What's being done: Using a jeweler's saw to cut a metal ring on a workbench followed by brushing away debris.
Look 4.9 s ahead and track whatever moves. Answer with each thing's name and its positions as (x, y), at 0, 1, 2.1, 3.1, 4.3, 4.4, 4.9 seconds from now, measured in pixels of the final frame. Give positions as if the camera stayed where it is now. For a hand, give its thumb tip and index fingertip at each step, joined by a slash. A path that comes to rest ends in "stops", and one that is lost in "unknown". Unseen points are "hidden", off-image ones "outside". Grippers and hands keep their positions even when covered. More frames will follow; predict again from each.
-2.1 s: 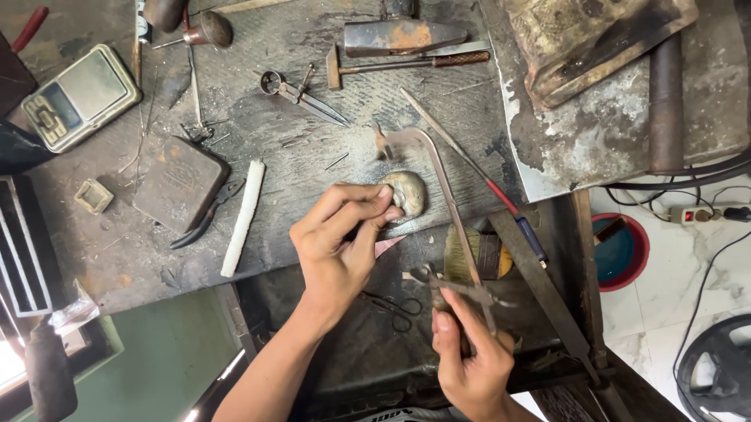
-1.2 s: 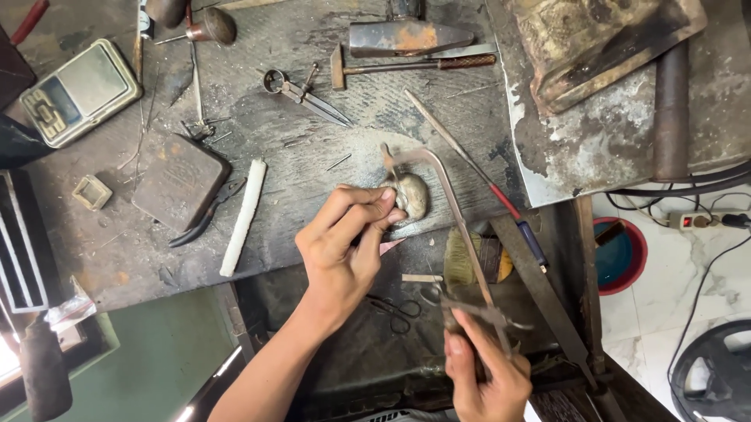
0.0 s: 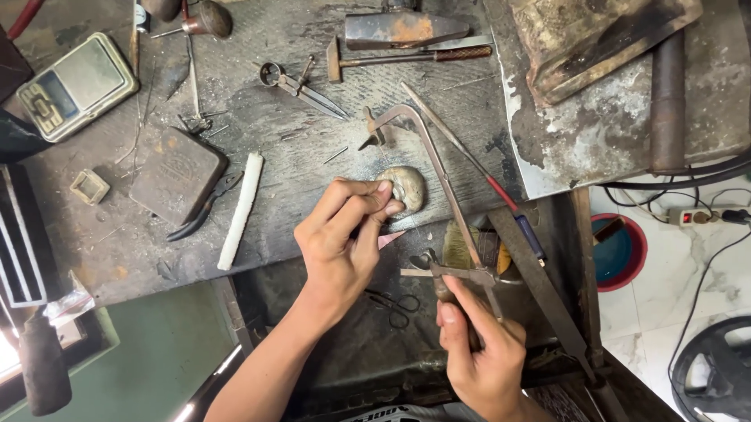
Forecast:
jeweler's saw: (446, 188) (457, 210) (463, 211) (463, 219) (460, 223) (459, 222) (453, 210)
right hand: (449, 309)/(449, 277) (459, 329)/(461, 300) (455, 333)/(457, 303) (447, 334)/(449, 305) (444, 333)/(448, 307) (446, 334)/(448, 306) (438, 328)/(443, 300)

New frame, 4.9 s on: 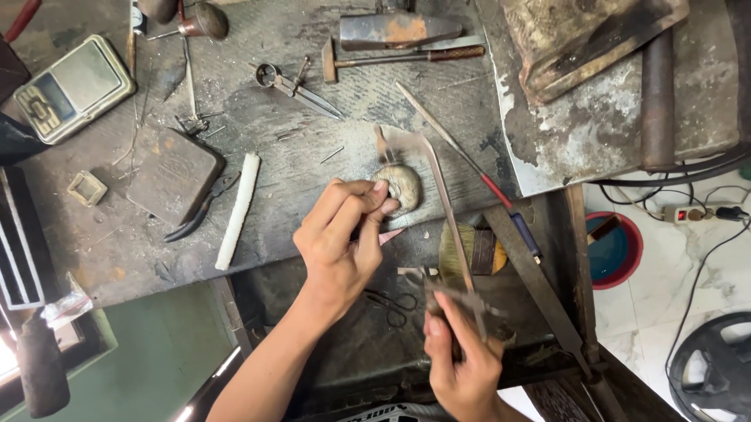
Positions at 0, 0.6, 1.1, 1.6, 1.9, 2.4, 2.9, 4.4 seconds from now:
jeweler's saw: (448, 207) (457, 221) (446, 206) (450, 215) (443, 201) (453, 216) (448, 203) (444, 208)

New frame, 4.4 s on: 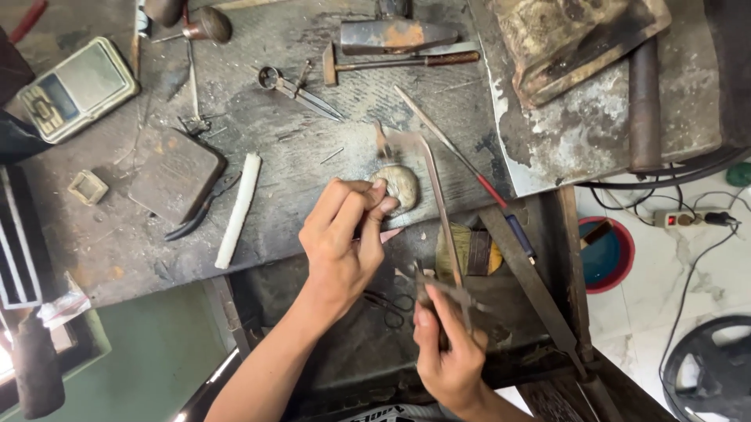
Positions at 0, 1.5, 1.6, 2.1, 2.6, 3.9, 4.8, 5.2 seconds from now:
jeweler's saw: (441, 207) (467, 176) (485, 142) (502, 120) (557, 99) (570, 99) (568, 98) (597, 102)
small silver ring: (387, 192) (394, 207) (400, 224) (406, 227) (412, 230) (419, 233) (416, 233) (411, 233)
left hand: (383, 192)/(377, 207) (389, 215)/(387, 208) (395, 233)/(392, 217) (394, 241)/(386, 218) (397, 242)/(393, 210) (403, 247)/(388, 204) (406, 248)/(391, 206) (400, 242)/(386, 203)
right hand: (423, 315)/(427, 288) (442, 288)/(457, 256) (443, 273)/(459, 244) (411, 244)/(436, 223) (419, 242)/(457, 220) (429, 246)/(466, 219) (425, 242)/(459, 220) (434, 240)/(474, 214)

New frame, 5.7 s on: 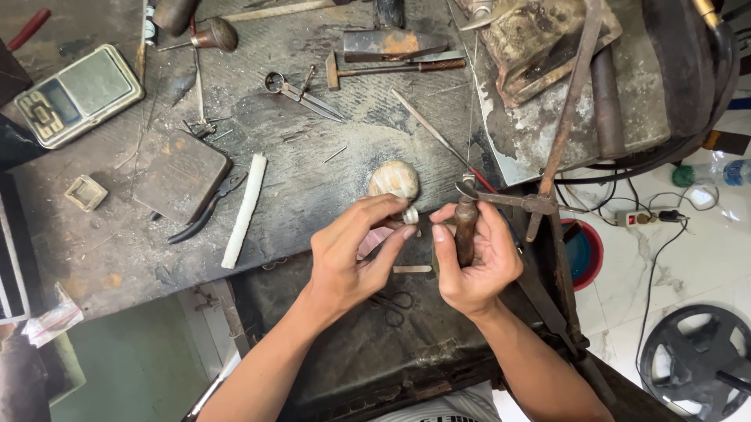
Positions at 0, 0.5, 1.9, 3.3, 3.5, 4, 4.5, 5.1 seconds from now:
jeweler's saw: (575, 91) (567, 91) (331, 176) (442, 160) (440, 162) (434, 159) (430, 161) (439, 189)
small silver ring: (411, 216) (349, 187) (349, 188) (393, 184) stops
white wax stick: (245, 211) (245, 211) (262, 166) (257, 199) stops
left hand: (412, 226)/(405, 202) (354, 189)/(347, 173) (257, 169)/(252, 155) (396, 188)/(397, 178) (396, 185)/(394, 180) (392, 181)/(387, 185) stops
right hand: (441, 226)/(474, 199) (435, 230)/(470, 201) (388, 245)/(388, 229) (444, 271)/(449, 248) (442, 271)/(443, 249) (433, 269)/(437, 246) (431, 270)/(433, 249) (441, 292)/(443, 271)

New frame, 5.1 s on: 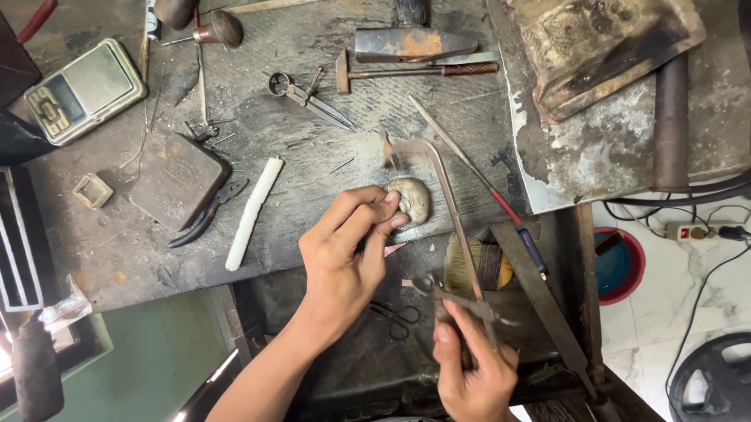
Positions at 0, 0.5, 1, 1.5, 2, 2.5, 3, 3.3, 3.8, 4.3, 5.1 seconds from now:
jeweler's saw: (454, 213) (450, 192) (460, 212) (450, 187) (459, 219) (453, 197) (452, 211) (448, 192) (451, 202) (453, 206) (451, 198)
right hand: (444, 330)/(449, 305) (440, 316)/(445, 283) (456, 339)/(460, 306) (448, 317)/(450, 283) (458, 346)/(462, 312) (455, 327)/(456, 292) (455, 338)/(460, 305) (455, 326)/(457, 290) (463, 334)/(465, 298) (464, 342)/(467, 305) (455, 330)/(458, 299)

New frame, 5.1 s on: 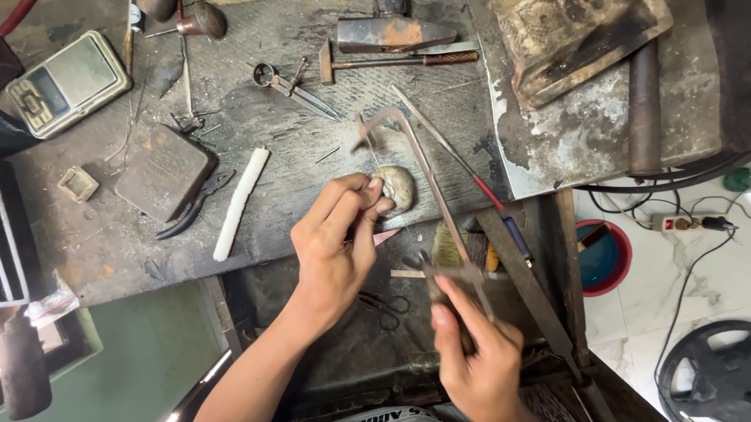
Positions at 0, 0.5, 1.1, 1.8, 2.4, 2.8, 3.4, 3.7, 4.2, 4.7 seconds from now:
jeweler's saw: (433, 185) (439, 198) (438, 202) (446, 216) (438, 205) (443, 218) (436, 192) (447, 212) (440, 204) (438, 207)
left hand: (379, 195)/(372, 210) (385, 199)/(380, 199) (376, 195)/(374, 201) (383, 197)/(379, 199) (377, 193)/(374, 204) (377, 192)/(376, 200) (378, 194)/(371, 207) (381, 195)/(379, 185) (372, 196)/(377, 192) (372, 194)/(375, 200)
right hand: (439, 313)/(441, 282) (444, 323)/(445, 291) (437, 327)/(439, 295) (442, 333)/(447, 304) (432, 324)/(435, 298) (438, 335)/(443, 307) (424, 309)/(429, 281) (435, 328)/(440, 300) (433, 321)/(436, 294) (425, 316)/(429, 289)

